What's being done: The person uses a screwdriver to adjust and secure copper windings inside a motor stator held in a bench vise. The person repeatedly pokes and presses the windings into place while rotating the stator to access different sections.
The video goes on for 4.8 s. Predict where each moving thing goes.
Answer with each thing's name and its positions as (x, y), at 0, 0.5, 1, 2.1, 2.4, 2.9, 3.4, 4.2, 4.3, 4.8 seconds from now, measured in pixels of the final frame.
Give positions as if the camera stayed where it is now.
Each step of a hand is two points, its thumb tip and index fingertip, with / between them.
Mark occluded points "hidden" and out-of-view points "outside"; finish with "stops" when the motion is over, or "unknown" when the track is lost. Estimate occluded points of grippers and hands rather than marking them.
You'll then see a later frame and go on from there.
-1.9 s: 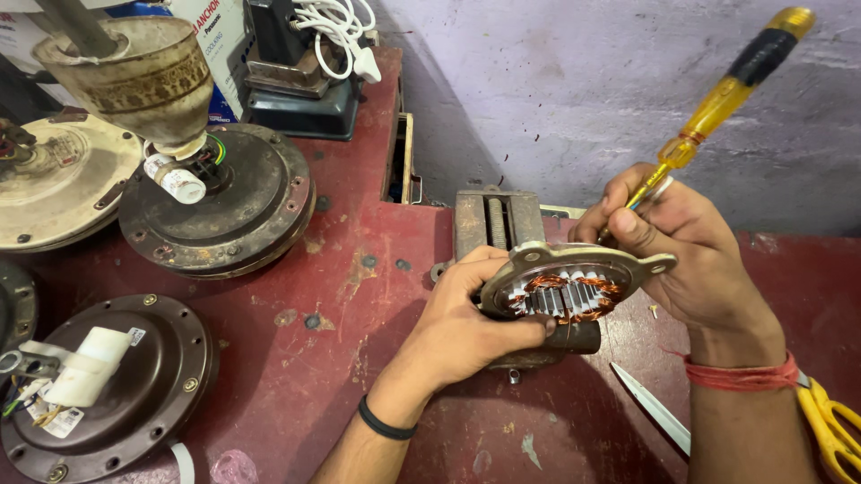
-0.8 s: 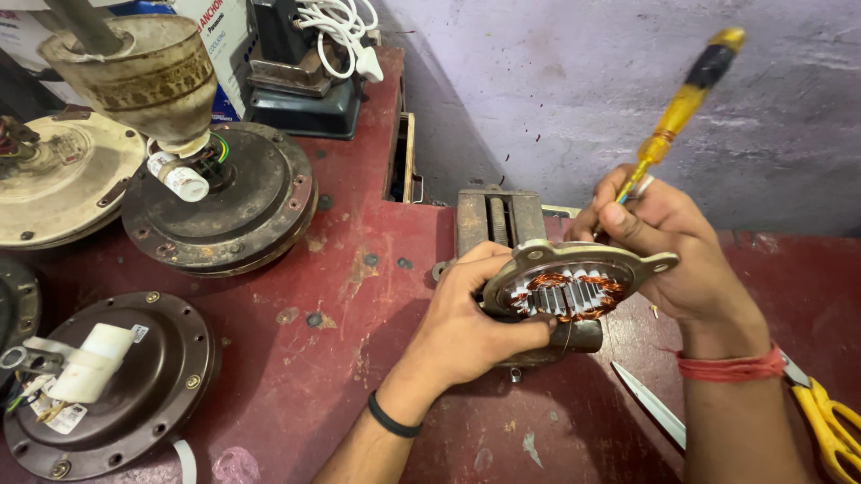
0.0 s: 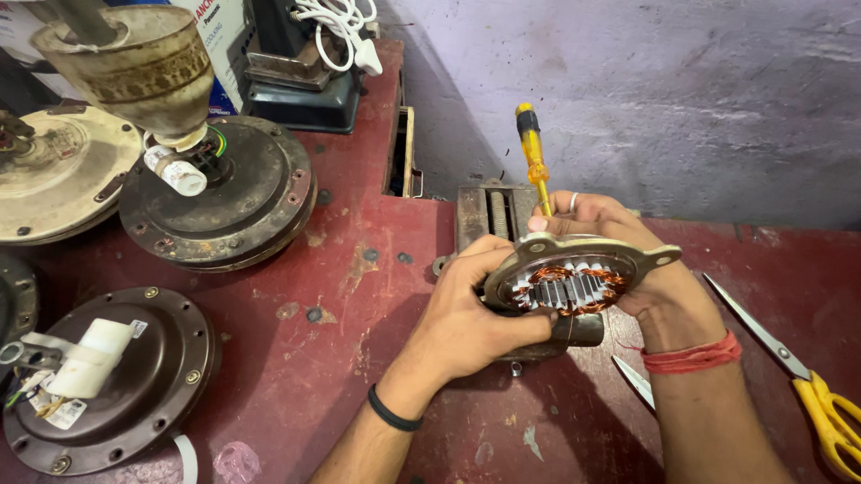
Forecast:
yellow and black screwdriver: (538, 175) (534, 180) (539, 186) (546, 173) (860, 160) outside (686, 399) (641, 431) (629, 412) (463, 365)
motor stator with copper windings: (570, 278) (568, 279) (570, 278) (570, 283) (569, 284) (588, 298) (589, 308) (592, 310) (592, 310) (583, 308)
metal vise screw: (517, 368) (517, 368) (517, 368) (517, 368) (517, 368) (517, 368) (517, 368) (525, 390) stops
left hand: (546, 324)/(546, 274) (564, 327)/(550, 280) (553, 323)/(548, 276) (554, 324)/(550, 283) (560, 329)/(549, 284) (548, 297)/(550, 261) (540, 288)/(548, 247) (550, 293)/(550, 247) (552, 294)/(551, 246) (527, 305)/(545, 263)
right hand: (544, 217)/(538, 216) (548, 224)/(540, 227) (553, 234)/(546, 236) (565, 200)/(547, 204) (807, 158)/(799, 167) (761, 413)/(742, 397) (621, 403)/(607, 385) (577, 430)/(589, 417) (565, 412)/(580, 403) (480, 407)/(482, 385)

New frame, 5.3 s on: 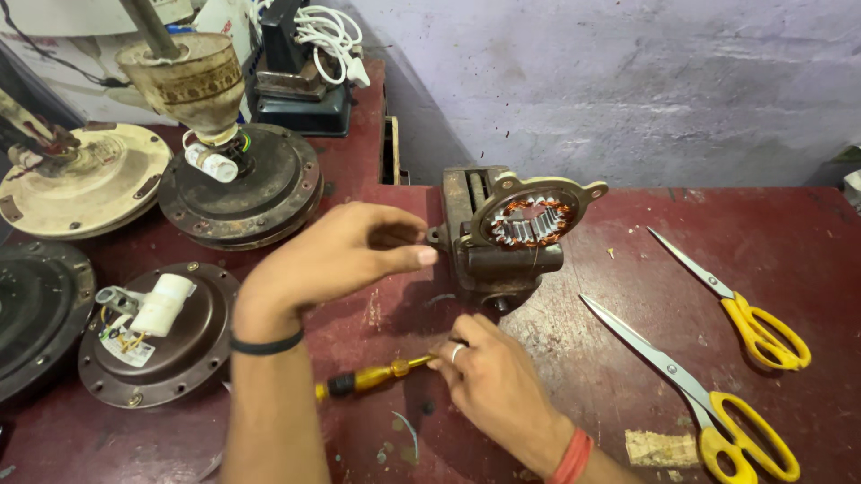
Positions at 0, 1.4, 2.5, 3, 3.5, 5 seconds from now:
yellow and black screwdriver: (400, 368) (431, 367) stops
left hand: (423, 263)/(421, 242) (537, 187)/(548, 186) (529, 183)/(544, 180) (522, 183)/(542, 187) (515, 183)/(534, 189) (505, 182)/(529, 182)
right hand: (438, 365)/(438, 356) (495, 314)/(505, 337) (498, 312)/(504, 337) (501, 315)/(507, 332) (498, 315)/(505, 335) (502, 311)/(512, 319)

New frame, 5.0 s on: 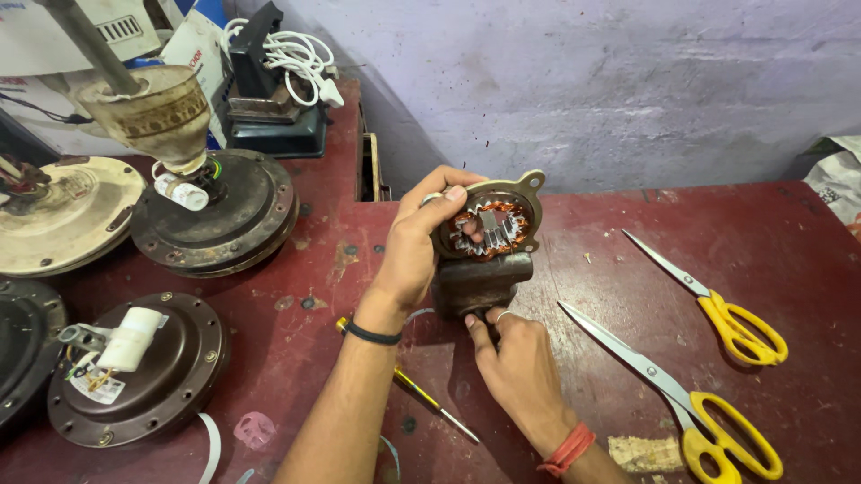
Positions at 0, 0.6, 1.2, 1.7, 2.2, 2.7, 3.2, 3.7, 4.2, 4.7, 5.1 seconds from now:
yellow and black screwdriver: (402, 378) (402, 378) (402, 378) (402, 378) (395, 380) (594, 296) (544, 273) (560, 279) (569, 276) (571, 291) (568, 299)
right hand: (471, 318)/(483, 325) (474, 316)/(485, 328) (472, 318)/(482, 337) (468, 313)/(471, 336) (421, 410)/(425, 398) (567, 330)/(572, 308) (519, 290)/(526, 271) (523, 281)/(555, 261) (563, 275)/(634, 234) (573, 283)/(630, 261) (581, 293)/(614, 278)

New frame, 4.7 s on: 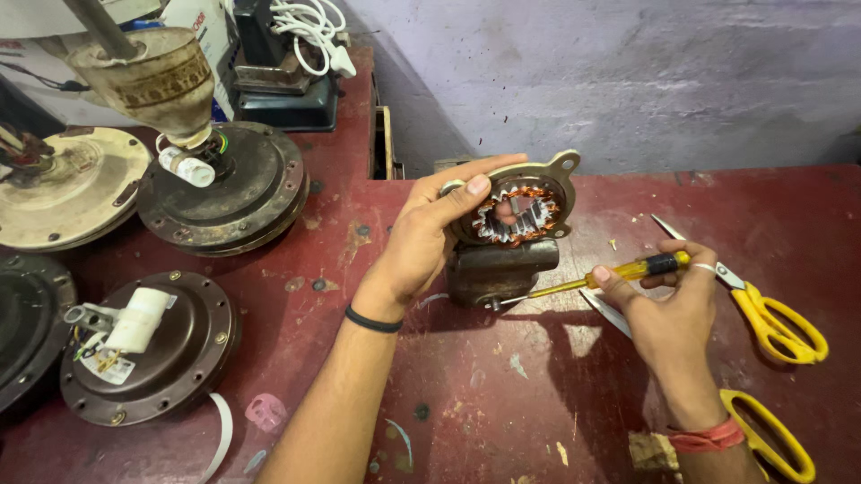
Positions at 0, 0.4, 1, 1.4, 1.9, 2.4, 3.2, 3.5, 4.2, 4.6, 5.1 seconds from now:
yellow and black screwdriver: (596, 280) (592, 288) (640, 321) (457, 388) (409, 341) (405, 342) (418, 321) (420, 318) (413, 319) stops
left hand: (488, 180)/(521, 160) (489, 176)/(523, 160) (485, 181)/(512, 154) (426, 218)/(423, 217) (404, 349)/(413, 345) (413, 342)/(420, 331) (424, 326)/(426, 319) (431, 325)/(435, 310) (433, 327)/(433, 326) (432, 326)/(431, 324) (442, 326)/(436, 328)
right hand: (599, 272)/(664, 250) (606, 282)/(643, 267) (613, 338)/(629, 313) outside/(371, 469) (476, 389)/(481, 391) (565, 298)/(569, 288) (508, 317)/(529, 248) (494, 306)/(528, 223) (486, 287)/(521, 229) (486, 286)/(520, 231) (493, 287)/(527, 233)

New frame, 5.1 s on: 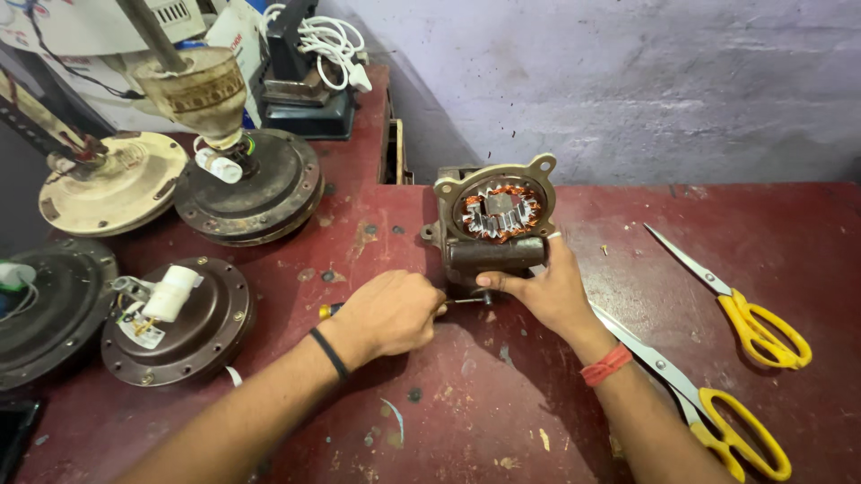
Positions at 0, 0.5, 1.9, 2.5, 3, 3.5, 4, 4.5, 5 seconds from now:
yellow and black screwdriver: (404, 305) (317, 328) stops
motor stator with copper windings: (499, 206) (499, 206) (493, 190) (494, 194) (499, 196) (494, 196) stops
thin copper wire strand: hidden hidden (536, 247) (566, 294) (544, 270) (523, 247) (531, 309) (528, 292) (474, 258)
left hand: (432, 312)/(427, 315) (422, 294)/(398, 229) (489, 222)/(470, 162) (503, 227)/(499, 177) (508, 233)/(504, 178) (506, 225)/(500, 179) (460, 208)/(425, 163) (516, 277)/(526, 259) (443, 254)/(433, 232)
right hand: (479, 277)/(513, 228) (546, 317)/(539, 304) (542, 258)/(572, 244) (573, 324)/(564, 326) (593, 267)/(606, 243) (539, 260)/(540, 257) (553, 321)/(550, 322) (557, 318)/(557, 322) (493, 282)/(509, 306)

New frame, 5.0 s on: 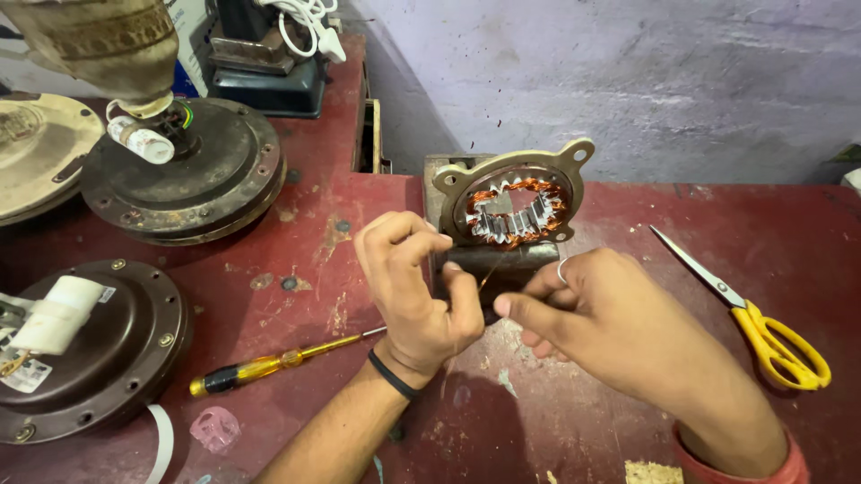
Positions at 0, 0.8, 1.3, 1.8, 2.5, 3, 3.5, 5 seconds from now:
thin copper wire strand: (487, 277) (494, 292) (520, 278) (536, 272) (535, 267) (534, 284) (535, 282) (517, 309)
left hand: (449, 271)/(443, 244) (477, 220)/(506, 177) (518, 242)/(517, 200) (520, 241)/(526, 203) (520, 239)/(515, 201) (515, 250)/(516, 189) (518, 245)/(517, 195) (515, 245)/(502, 219)
right hand: (507, 306)/(523, 335) (486, 275)/(494, 306) (521, 268)/(527, 297) (529, 278)/(540, 305) (530, 281)/(549, 314) (536, 277)/(546, 300) (528, 274)/(544, 295) (524, 322)/(530, 336)

